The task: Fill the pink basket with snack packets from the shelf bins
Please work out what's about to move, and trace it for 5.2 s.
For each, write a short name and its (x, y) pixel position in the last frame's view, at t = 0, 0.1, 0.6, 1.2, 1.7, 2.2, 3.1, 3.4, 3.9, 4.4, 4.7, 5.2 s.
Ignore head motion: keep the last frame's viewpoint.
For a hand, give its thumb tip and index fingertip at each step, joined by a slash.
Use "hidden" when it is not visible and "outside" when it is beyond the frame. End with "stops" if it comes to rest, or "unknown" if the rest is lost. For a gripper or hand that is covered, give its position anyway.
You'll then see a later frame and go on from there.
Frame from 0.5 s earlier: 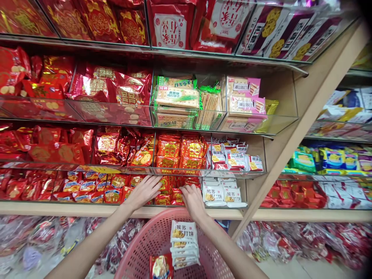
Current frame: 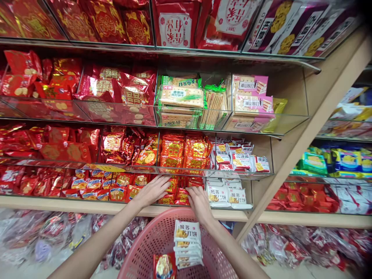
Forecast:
pink plastic basket: (181, 252) (181, 252) (181, 252) (187, 277) outside (193, 271) (185, 263) (186, 263) (190, 256) stops
left hand: (166, 192)/(170, 184) (166, 193)/(169, 185) (163, 195)/(163, 191) (169, 200)/(173, 193) (163, 242)/(168, 238) (159, 272)/(165, 245) (138, 263)/(138, 239) (138, 262)/(138, 238) (170, 226)/(174, 210) (188, 209)/(192, 192) (182, 209)/(191, 193) (182, 209)/(190, 193)
right hand: (190, 195)/(185, 189) (189, 195)/(184, 189) (188, 195)/(182, 187) (227, 236)/(222, 226) (240, 255)/(234, 244) (240, 257)/(233, 247) (199, 199)/(197, 191) (199, 199)/(198, 190) (203, 195)/(201, 192) (207, 192)/(203, 189) (208, 192)/(204, 193) (212, 186)/(208, 188)

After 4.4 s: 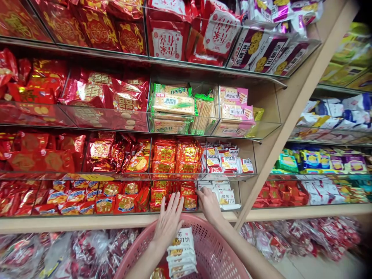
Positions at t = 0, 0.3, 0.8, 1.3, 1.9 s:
red cracker packet: hidden hidden hidden (203, 198) (204, 216)
left hand: (181, 216)/(185, 198) (176, 216)/(185, 198) (175, 216)/(184, 199) (177, 213)/(185, 196) (189, 228)/(187, 199)
right hand: (200, 196)/(195, 194) (201, 196)/(196, 197) (204, 190)/(201, 192) (211, 194)/(213, 198) (216, 211)/(217, 213)

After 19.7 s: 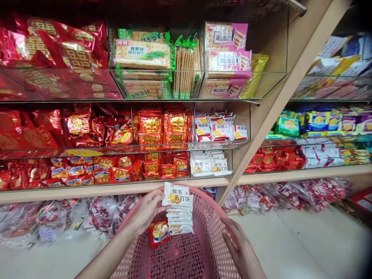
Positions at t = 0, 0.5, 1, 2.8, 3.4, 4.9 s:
pink plastic basket: (177, 242) (171, 240) (171, 240) (171, 240) (171, 240) (174, 233)
left hand: (167, 195)/(164, 197) (173, 195)/(170, 198) (171, 196)/(170, 201) (166, 198)/(168, 195) (148, 191)/(150, 196) (146, 196)/(146, 200)

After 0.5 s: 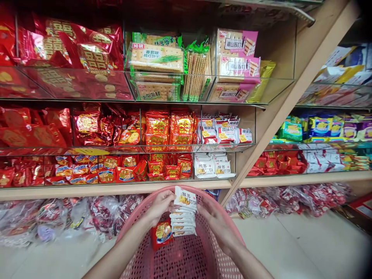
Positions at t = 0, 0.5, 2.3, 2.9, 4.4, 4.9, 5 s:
left hand: (178, 195)/(174, 199) (176, 197)/(174, 202) (171, 198)/(171, 195) (154, 191)/(155, 196) (151, 195)/(150, 199) stops

